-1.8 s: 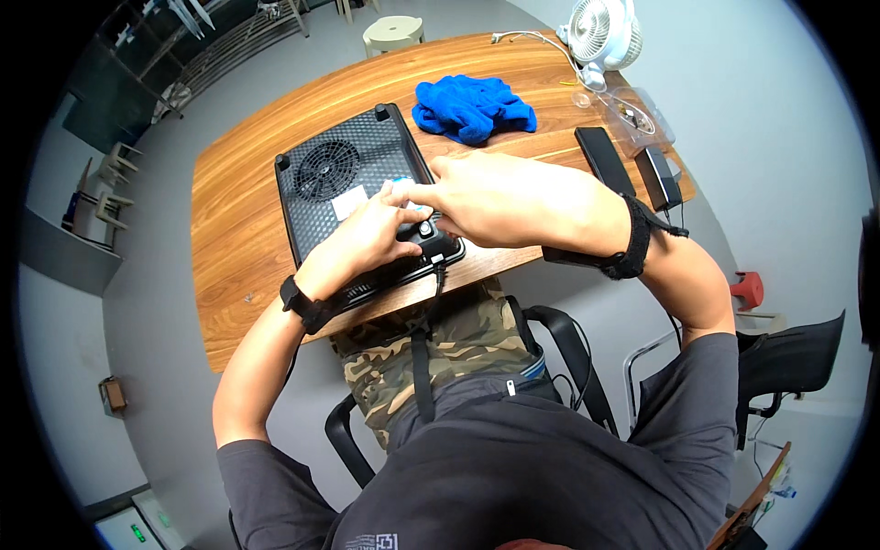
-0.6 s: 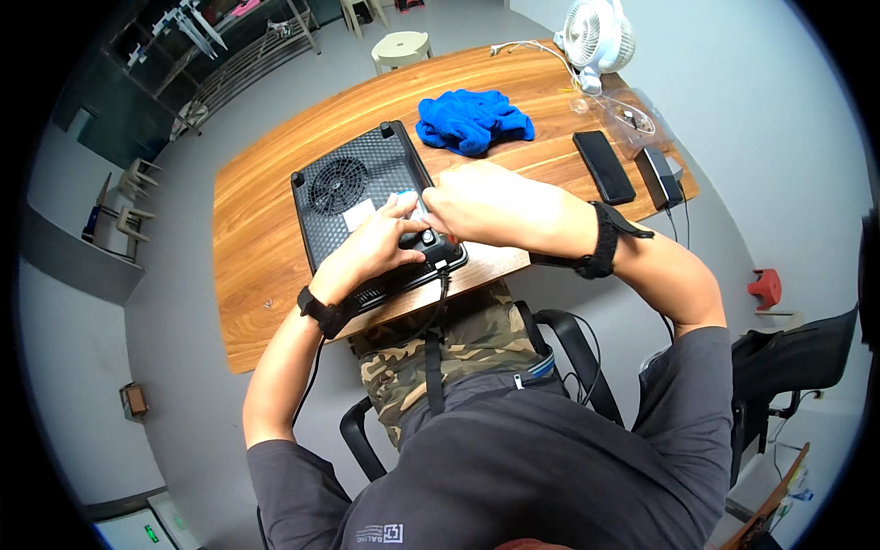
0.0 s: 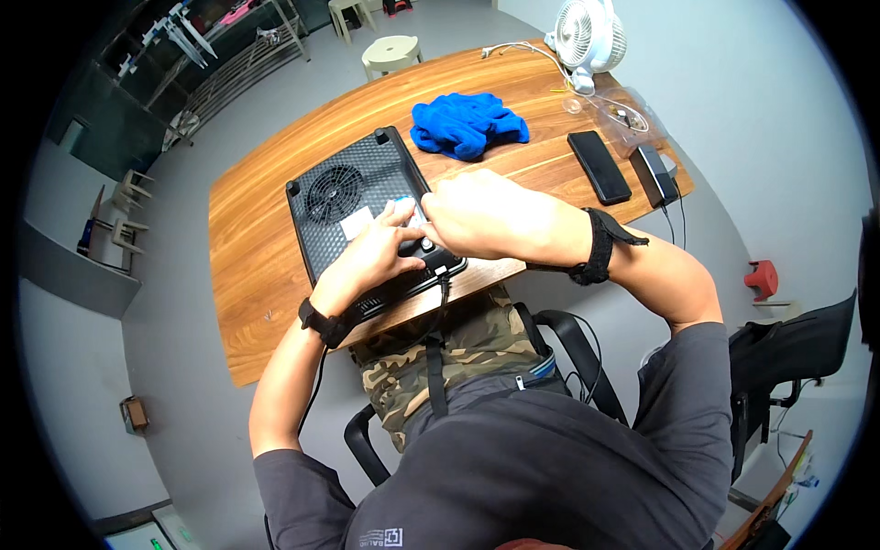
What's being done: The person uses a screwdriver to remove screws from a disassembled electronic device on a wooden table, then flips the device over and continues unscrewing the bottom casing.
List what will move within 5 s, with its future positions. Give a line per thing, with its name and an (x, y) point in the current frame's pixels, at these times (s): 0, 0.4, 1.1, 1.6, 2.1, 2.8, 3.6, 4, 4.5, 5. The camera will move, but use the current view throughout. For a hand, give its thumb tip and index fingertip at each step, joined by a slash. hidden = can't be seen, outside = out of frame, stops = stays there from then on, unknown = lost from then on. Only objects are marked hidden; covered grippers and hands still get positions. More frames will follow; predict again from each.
right hand: (431, 234)/(441, 212) (432, 238)/(419, 216) (441, 228)/(437, 209) (445, 232)/(438, 201) (436, 235)/(442, 206) (445, 238)/(443, 204) (445, 243)/(441, 212) (439, 242)/(422, 211) (443, 238)/(449, 216) (442, 231)/(450, 206)

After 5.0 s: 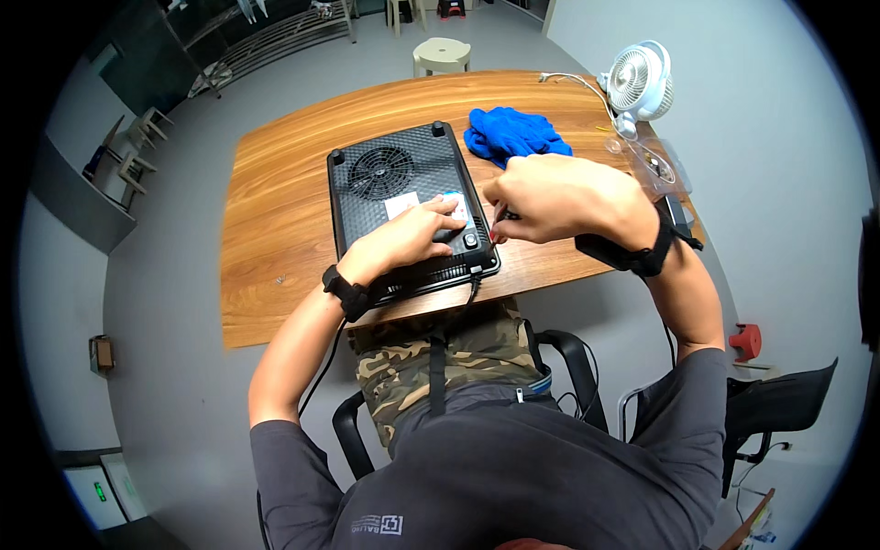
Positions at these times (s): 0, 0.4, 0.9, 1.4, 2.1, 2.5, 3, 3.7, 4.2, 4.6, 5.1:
red and white screwdriver: (496, 223) (441, 215) (325, 237) (325, 238) (328, 242) (329, 237) (335, 229) (340, 230) (343, 230) (350, 225) (349, 233)
small metal screw: hidden hidden hidden (287, 279) (288, 271) (289, 266) (321, 270) (322, 270) (325, 272) (325, 267) (331, 274)
left hand: (447, 254)/(464, 222) (353, 240)/(359, 223) (278, 279)/(277, 270) (283, 283)/(282, 274) (283, 275)/(280, 275) (282, 268)/(289, 271) (318, 273)/(323, 266) (316, 270)/(324, 266) (321, 272)/(328, 268) (317, 265)/(333, 264) (325, 279)/(331, 268)
right hand: (503, 230)/(512, 209) (449, 224)/(465, 199) (333, 242)/(344, 220) (333, 242)/(342, 220) (337, 246)/(346, 224) (339, 237)/(347, 217) (347, 223)/(357, 209) (351, 227)/(357, 207) (351, 224)/(365, 206) (359, 212)/(374, 200) (359, 223)/(370, 203)

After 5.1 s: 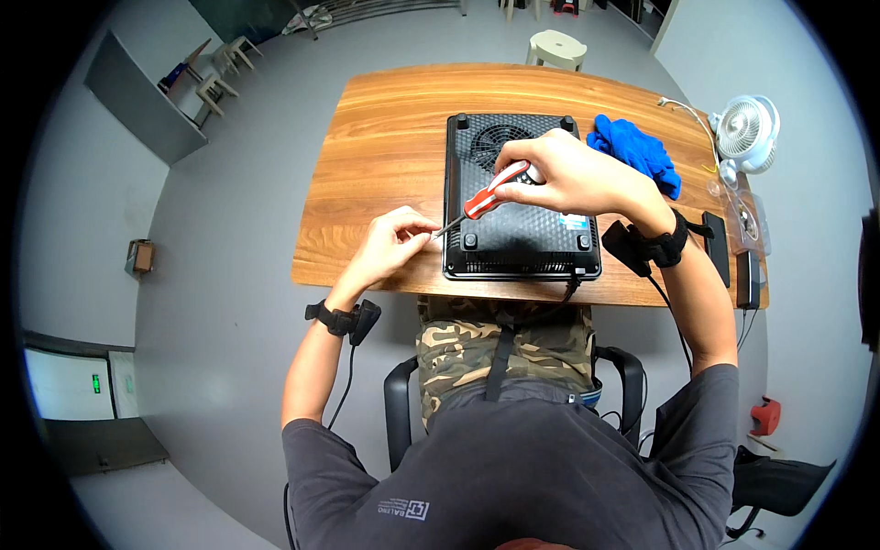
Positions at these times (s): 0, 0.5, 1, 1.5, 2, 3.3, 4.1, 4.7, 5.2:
red and white screwdriver: (484, 201) (479, 205) (467, 229) (452, 238) (436, 250) hidden hidden hidden hidden
left hand: (428, 238)/(435, 229) (436, 249)/(434, 235) (450, 264)/(451, 254) (423, 243)/(456, 231) (442, 234)/(451, 236) (443, 240)/(449, 238) stops
right hand: (501, 195)/(510, 178) (499, 206)/(497, 182) (480, 234)/(484, 207) (460, 247)/(456, 221) (452, 244)/(449, 229) (446, 237)/(447, 213) (427, 246)/(419, 226) (430, 244)/(444, 229) (436, 245)/(435, 223)

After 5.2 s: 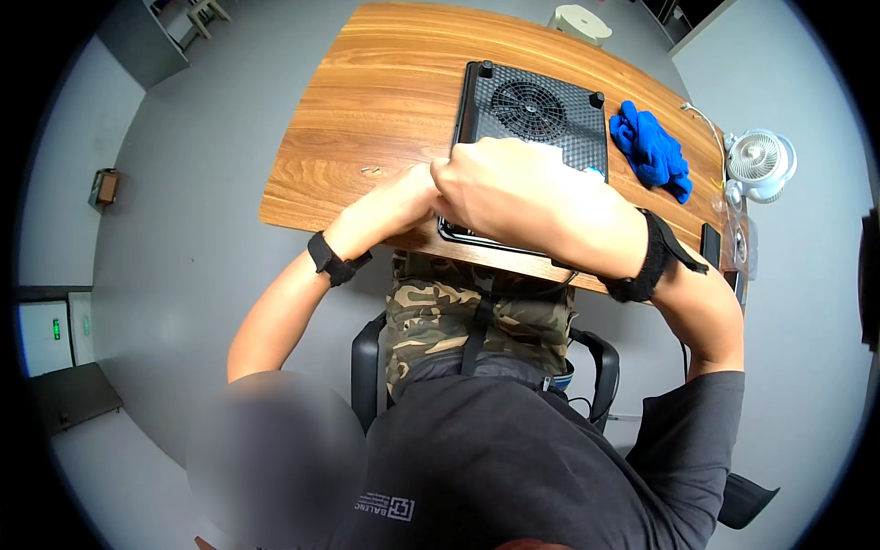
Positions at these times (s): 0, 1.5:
right hand: (451, 201)/(451, 175) (460, 192)/(478, 171)

